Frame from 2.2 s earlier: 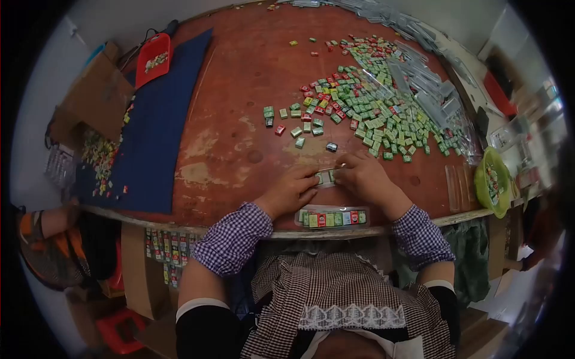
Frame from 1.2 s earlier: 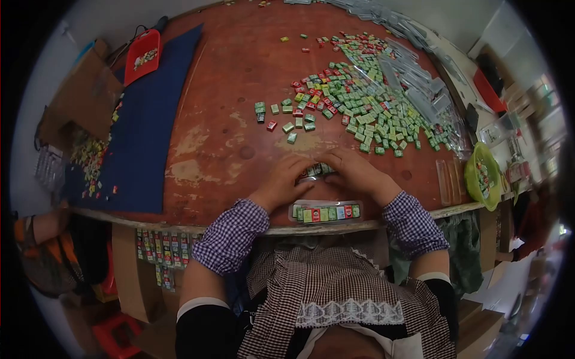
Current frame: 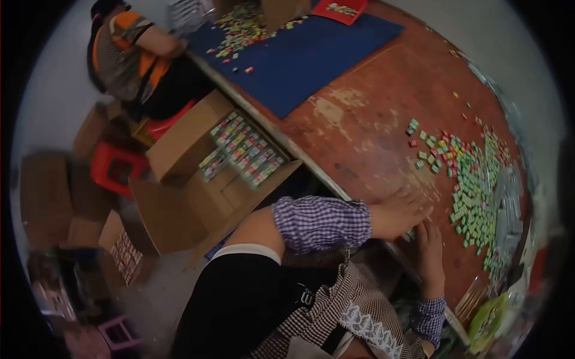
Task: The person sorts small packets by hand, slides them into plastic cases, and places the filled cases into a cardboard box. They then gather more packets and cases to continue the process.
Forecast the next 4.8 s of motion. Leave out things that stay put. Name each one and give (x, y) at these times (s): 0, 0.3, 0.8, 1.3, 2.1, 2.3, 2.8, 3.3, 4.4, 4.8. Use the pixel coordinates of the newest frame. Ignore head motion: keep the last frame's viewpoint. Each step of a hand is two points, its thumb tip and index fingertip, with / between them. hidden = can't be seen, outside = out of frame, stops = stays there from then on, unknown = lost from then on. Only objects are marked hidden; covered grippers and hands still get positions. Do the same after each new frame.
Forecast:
clear plastic case of packets: (409, 234) (383, 203) (221, 182) (224, 174) hidden hidden hidden hidden hidden hidden
clear plastic case of packets: (407, 237) (384, 207) (224, 186) (226, 177) hidden hidden hidden hidden hidden hidden
clear plastic case: hidden hidden hidden hidden hidden hidden hidden hidden (429, 261) (419, 244)
pile of small green and red packets: (472, 188) (472, 188) (472, 188) (472, 188) (472, 188) (472, 188) (468, 194) (459, 201) (468, 191) (468, 191)
left hand: (400, 231)/(430, 205) (360, 199)/(376, 184) (215, 194)/(211, 184) (204, 170)/(195, 173) (352, 120)/(350, 86) (406, 125)/(405, 97) (452, 139)/(459, 124) (447, 173)/(457, 157) (413, 191)/(428, 176) (440, 231)/(449, 233)
right hand: (408, 240)/(416, 214) (389, 229)/(399, 201) (373, 213)/(374, 204) (376, 212)/(377, 207) (456, 220)/(462, 214) (474, 245)/(483, 244) (477, 233)/(487, 236) (482, 204)/(490, 203) (428, 279)/(433, 270) (440, 249)/(447, 244)

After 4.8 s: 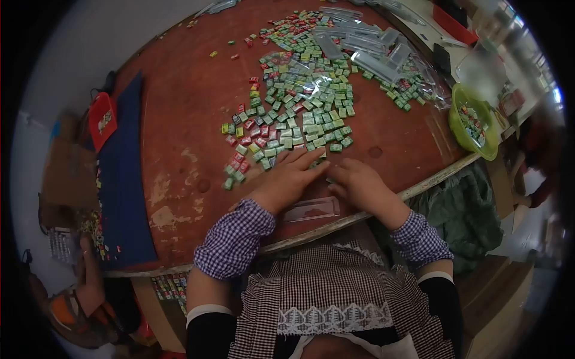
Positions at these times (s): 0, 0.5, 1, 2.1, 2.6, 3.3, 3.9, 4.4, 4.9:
clear plastic case: (310, 210) (304, 208) (311, 213) (296, 215) (296, 215) (289, 218) (297, 208) (300, 201) (299, 203)
left hand: (312, 175)/(323, 163) (284, 222)/(295, 213) (296, 236)/(306, 211) (294, 173)/(298, 164) (316, 170)/(317, 165) (266, 222)/(274, 211) (287, 224)/(299, 215) (280, 218)/(285, 206) (279, 218)/(284, 208)
right hand: (334, 183)/(333, 172) (317, 207)/(319, 201) (312, 189)/(304, 179) (319, 159)/(316, 154) (331, 152)/(331, 143) (308, 208)/(309, 198) (312, 215)/(304, 208) (356, 161)/(356, 154) (332, 161)/(334, 154)

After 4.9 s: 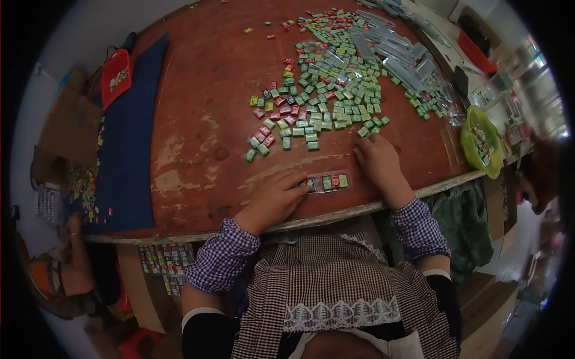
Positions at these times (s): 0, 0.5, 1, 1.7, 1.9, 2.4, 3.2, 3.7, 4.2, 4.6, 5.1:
clear plastic case: (322, 184) (321, 184) (316, 185) (319, 185) (319, 185) (303, 190) (308, 200) stops
clear plastic case: hidden hidden hidden hidden hidden hidden hidden (341, 64) (316, 178) stops
left hand: (300, 197)/(307, 187) (299, 197)/(306, 187) (298, 200)/(304, 188) (296, 202)/(300, 189) (296, 203)/(300, 190) (298, 205)/(302, 190) (281, 185)/(265, 141) (303, 162)/(295, 125) (308, 142)/(309, 136) (291, 124)/(292, 120) (301, 112)/(298, 112)
right hand: (357, 150)/(360, 145) (366, 159)/(365, 149) (336, 191)/(328, 179) (381, 162)/(384, 154) (424, 146)/(425, 133) (314, 201)/(306, 182) (357, 168)/(360, 135) (354, 79)/(358, 73) (346, 142)/(342, 134) (328, 142)/(326, 137) (339, 143)/(341, 139)

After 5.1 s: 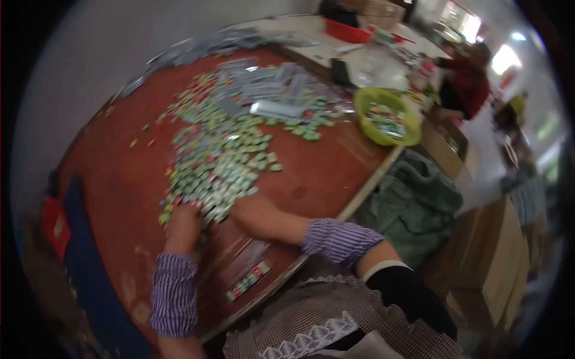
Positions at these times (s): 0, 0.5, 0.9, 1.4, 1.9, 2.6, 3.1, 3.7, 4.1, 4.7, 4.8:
clear plastic case: (244, 261) (246, 254) (242, 257) (241, 258) (245, 254) (242, 256) (243, 254) (235, 247) (227, 255) (245, 265) (252, 282)
left hand: (201, 209)/(200, 209) (229, 261)/(229, 251) (222, 274)/(224, 262) (218, 212)/(218, 211) (235, 274)/(237, 267) (191, 226)/(188, 224) (234, 273)/(237, 262) (225, 272)/(226, 257) (226, 271)/(223, 261) (244, 293)/(233, 279) (246, 300)/(225, 271)
right hand: (245, 219)/(245, 214) (267, 241)/(261, 233) (254, 235)/(255, 229) (231, 216)/(229, 212) (249, 249)/(247, 243) (196, 203)/(194, 200) (258, 256)/(248, 255) (186, 220)/(186, 216) (224, 249)/(225, 243) (273, 223)/(269, 212) (283, 199)/(280, 182)

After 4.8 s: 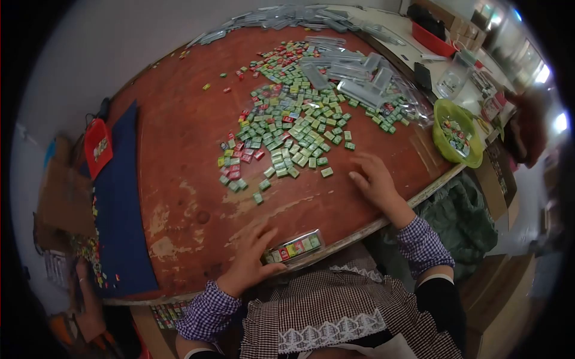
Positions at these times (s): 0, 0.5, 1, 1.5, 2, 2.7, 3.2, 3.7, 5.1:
clear plastic case: hidden hidden (318, 114) (316, 211) (317, 213) (312, 211) (312, 212) (306, 214) (314, 210)
left hand: (281, 263)/(273, 227) (283, 190)/(267, 158) (280, 204)/(269, 173) (269, 189)/(266, 172) (315, 180)/(319, 177) (287, 236)/(297, 225) (303, 191)/(307, 184) (286, 227)/(286, 216) (305, 223)/(309, 211)
right hand: (350, 176)/(353, 160) (316, 136)/(316, 122) (329, 111)/(328, 107) (344, 208)/(339, 201) (324, 168)/(322, 160) (335, 207)/(340, 200) (330, 179)/(327, 169) (327, 209)/(324, 202) (327, 214)/(319, 209)

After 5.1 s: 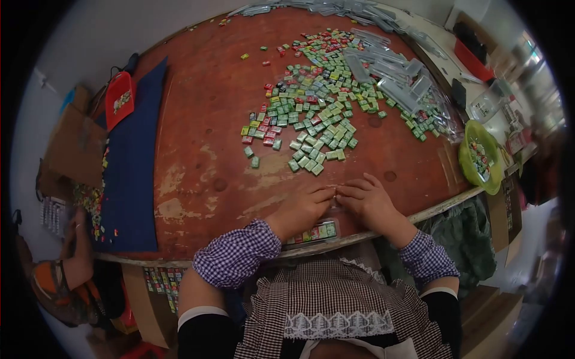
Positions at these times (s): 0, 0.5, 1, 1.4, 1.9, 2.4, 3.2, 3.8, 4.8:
clear plastic case: (313, 235) (313, 235) (313, 235) (313, 235) (313, 235) (313, 235) (305, 246) (303, 234) (303, 234)
clear plastic case: (312, 232) (312, 232) (312, 232) (312, 232) (312, 232) (312, 232) (306, 244) (307, 236) (307, 236)
clear plastic case: (334, 199) (333, 199) (334, 199) (335, 198) (335, 197) (331, 193) (301, 236) (309, 235) (309, 235)
left hand: (325, 210)/(331, 199) (317, 217)/(329, 202) (323, 212)/(332, 196) (321, 213)/(329, 201) (313, 214)/(324, 193) (316, 215)/(331, 194) (293, 250)/(303, 222) (256, 202)/(247, 174) (317, 168)/(316, 163)
right hand: (348, 205)/(341, 198) (347, 208)/(341, 198) (347, 207)/(345, 200) (348, 188)/(346, 179) (346, 167)/(344, 161) (343, 197)/(340, 188) (322, 244)/(311, 229) (400, 200)/(397, 197) (331, 166)/(331, 161)

